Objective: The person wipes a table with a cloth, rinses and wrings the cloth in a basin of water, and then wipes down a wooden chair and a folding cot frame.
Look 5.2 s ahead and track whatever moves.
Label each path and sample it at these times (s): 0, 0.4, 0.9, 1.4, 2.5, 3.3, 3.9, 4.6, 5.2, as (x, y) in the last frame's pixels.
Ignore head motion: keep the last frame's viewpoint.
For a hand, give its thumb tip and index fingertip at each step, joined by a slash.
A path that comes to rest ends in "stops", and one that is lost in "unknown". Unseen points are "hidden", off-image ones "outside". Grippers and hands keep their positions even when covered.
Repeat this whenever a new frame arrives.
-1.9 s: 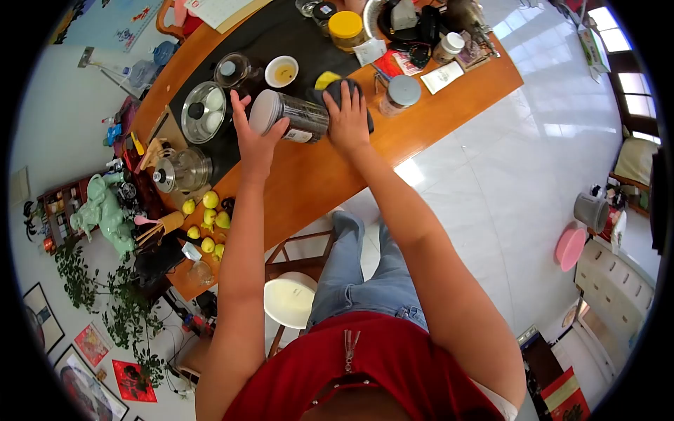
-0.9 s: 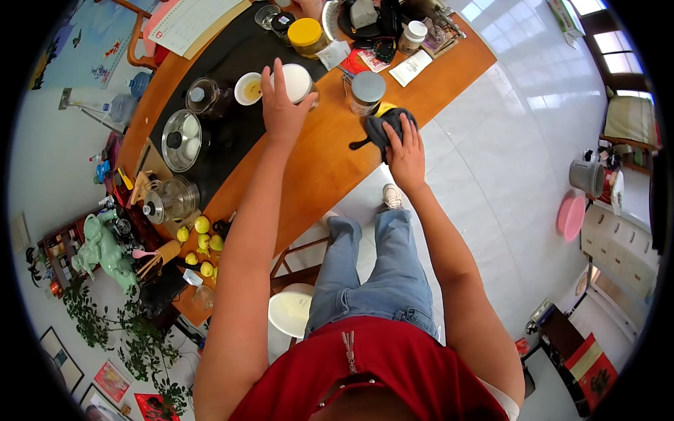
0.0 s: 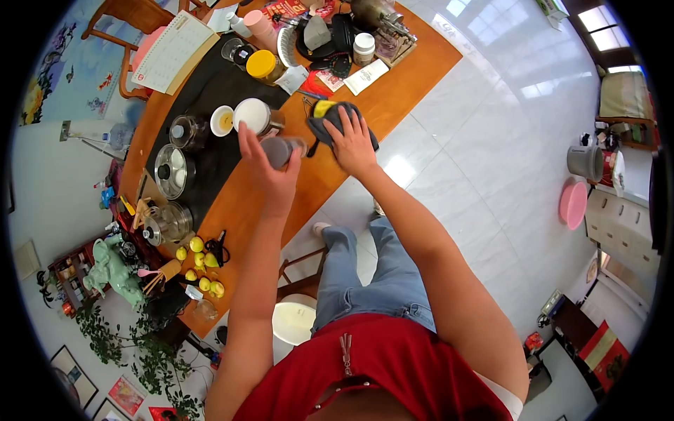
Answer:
grey and yellow cloth: (336, 122) (325, 100) (392, 108) (445, 49) (386, 137) (379, 140) (349, 197) (381, 202) (395, 103)
clear bottle with grey lid: (282, 152) (278, 163) (304, 99) (299, 93) stops
left hand: (297, 147)/(250, 123) (289, 159)/(242, 139) (323, 87)/(282, 61) (321, 77)/(288, 57) (305, 206)/(295, 193) (312, 204)/(316, 196) (335, 197)/(335, 192) (370, 202)/(354, 184) (359, 144)/(338, 131)
right hand: (335, 142)/(327, 121) (322, 115)/(312, 97) (393, 127)/(388, 106) (435, 58)/(448, 43) (368, 141)/(396, 140) (371, 161)/(376, 135) (351, 203)/(349, 179) (390, 199)/(381, 188) (403, 129)/(395, 117)

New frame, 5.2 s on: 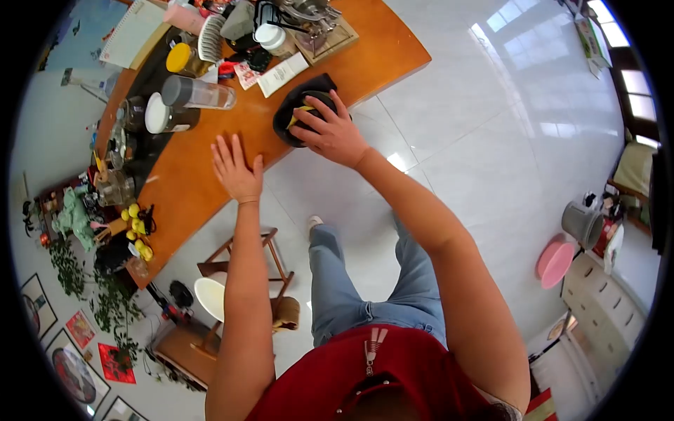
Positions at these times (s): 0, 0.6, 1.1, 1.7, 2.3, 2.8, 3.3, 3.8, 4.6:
grey and yellow cloth: (304, 111) (355, 90) (347, 96) (327, 105) (331, 106) (328, 94) (332, 159) (282, 147) (279, 203)
left hand: (259, 153)/(235, 135) (253, 161)/(228, 149) (246, 164)/(230, 151) (254, 161)/(238, 150) (257, 164)/(238, 152) (255, 162)/(240, 153) (262, 163)/(240, 155) (262, 187)/(224, 179) (289, 220)/(253, 224)
right hand: (311, 144)/(295, 130) (349, 111)/(343, 115) (345, 102)/(342, 97) (328, 108)/(326, 97) (334, 114)/(331, 113) (328, 84)/(325, 74) (338, 159)/(329, 165) (285, 159)/(281, 160) (281, 209)/(261, 186)

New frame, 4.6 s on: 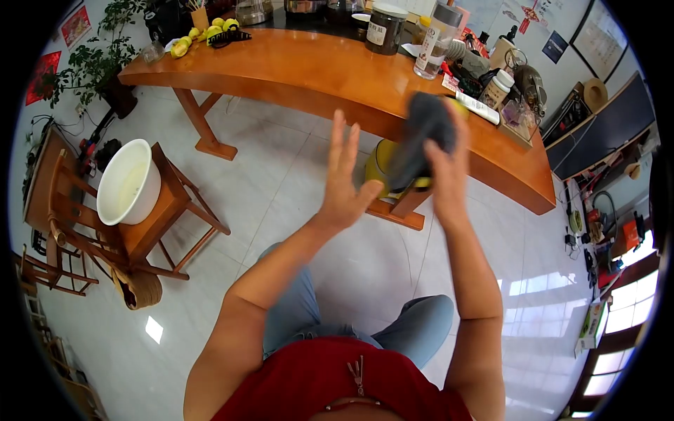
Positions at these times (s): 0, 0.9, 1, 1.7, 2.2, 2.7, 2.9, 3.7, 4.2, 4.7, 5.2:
grey and yellow cloth: (425, 137) (255, 83) (243, 80) (305, 88) (284, 49) (193, 70) (168, 79) (188, 80) (391, 116) (466, 143) (541, 168)
left hand: (380, 177)/(354, 122) (249, 74)/(242, 57) (239, 68)/(229, 57) (310, 112)/(312, 82) (290, 66)/(280, 48) (197, 74)/(189, 73) (165, 71)/(160, 74) (185, 65)/(177, 79) (418, 152)/(425, 134) (458, 114)/(461, 105) (381, 85)/(376, 73)
right hand: (432, 138)/(443, 101) (443, 133)/(457, 117) (443, 132)/(457, 117) (449, 133)/(456, 118) (448, 131)/(456, 118) (450, 131)/(458, 119) (450, 132)/(458, 118) (450, 132)/(457, 119) (452, 137)/(456, 114) (450, 168)/(455, 143) (546, 179)/(554, 162)

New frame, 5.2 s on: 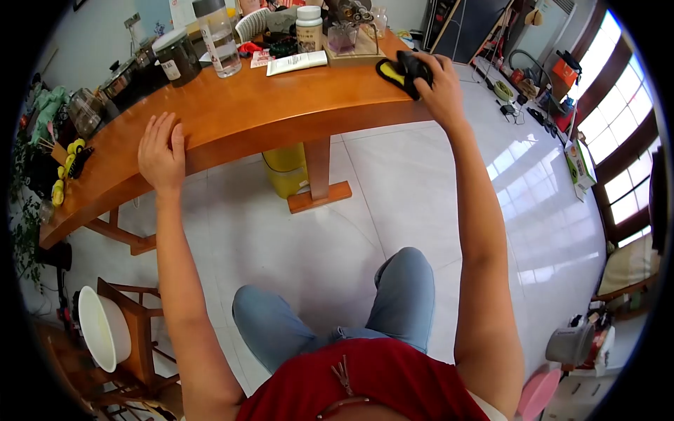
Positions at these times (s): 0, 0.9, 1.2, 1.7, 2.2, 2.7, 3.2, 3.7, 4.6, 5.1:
grey and yellow cloth: (406, 73) (293, 112) (246, 122) (70, 314) (57, 335) (92, 329) (107, 324) (99, 329) (93, 326) (93, 337)
left hand: (179, 125)/(172, 115) (184, 130)/(169, 116) (165, 133)/(149, 116) (64, 320)/(71, 301) (59, 345)/(70, 349) (102, 348)/(101, 360) (112, 333)/(108, 332) (92, 328)/(102, 336) (84, 320)/(89, 321) (101, 363)/(101, 362)
right hand: (421, 80)/(418, 56) (309, 147)/(280, 135) (260, 159)/(235, 133) (51, 293)/(71, 286) unknown

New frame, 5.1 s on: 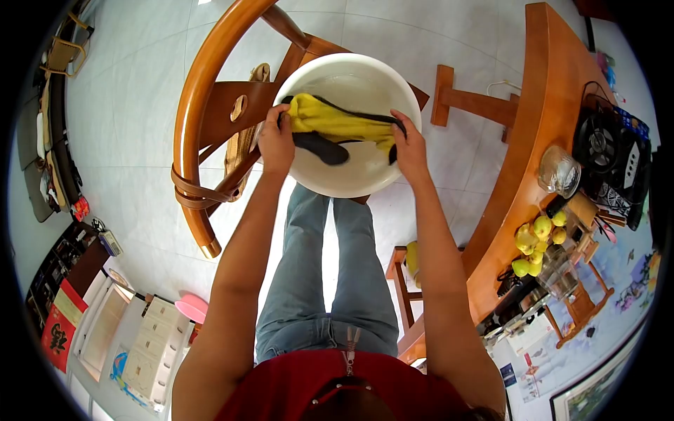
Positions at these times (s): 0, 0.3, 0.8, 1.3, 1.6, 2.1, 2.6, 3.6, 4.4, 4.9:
grey and yellow cloth: (337, 126) (332, 114) (335, 136) (365, 154) (367, 161) (356, 151) (359, 154) (357, 160) (358, 226) (349, 194)
left hand: (286, 116)/(288, 108) (306, 129)/(301, 111) (329, 113)/(346, 116) (345, 128)/(361, 134) (369, 134)/(377, 143) (370, 168)/(370, 145) (344, 127)/(359, 144) (396, 188)/(385, 190) (428, 243)/(427, 237) (406, 259)/(407, 254)
right hand: (391, 126)/(392, 112) (370, 119)/(373, 101) (346, 163)/(342, 150) (397, 139)/(379, 124) (387, 128)/(367, 116) (351, 124)/(354, 115) (357, 125)/(359, 107) (374, 142)/(359, 145) (334, 229)/(331, 240) (333, 179)/(333, 183)

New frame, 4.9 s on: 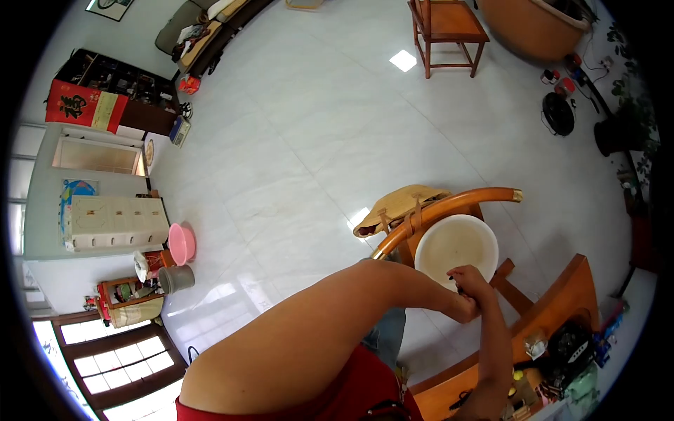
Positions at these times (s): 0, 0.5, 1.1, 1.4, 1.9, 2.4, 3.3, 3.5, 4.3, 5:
grey and yellow cloth: (459, 286) (454, 278) (423, 325) (340, 308) (216, 186) (210, 120) (323, 14) outside outside (447, 15)
left hand: (463, 327)/(466, 324) (444, 306)/(447, 302) (410, 307)/(417, 305) (321, 276)/(349, 274) (203, 191)/(218, 178) (194, 115)/(214, 111) (307, 27)/(316, 23) outside outside outside
right hand: (454, 276)/(449, 277) (453, 265)/(449, 264) (422, 343)/(454, 326) (341, 352)/(339, 350) (229, 199)/(233, 185) (225, 97)/(233, 84) outside outside outside (455, 24)/(462, 25)

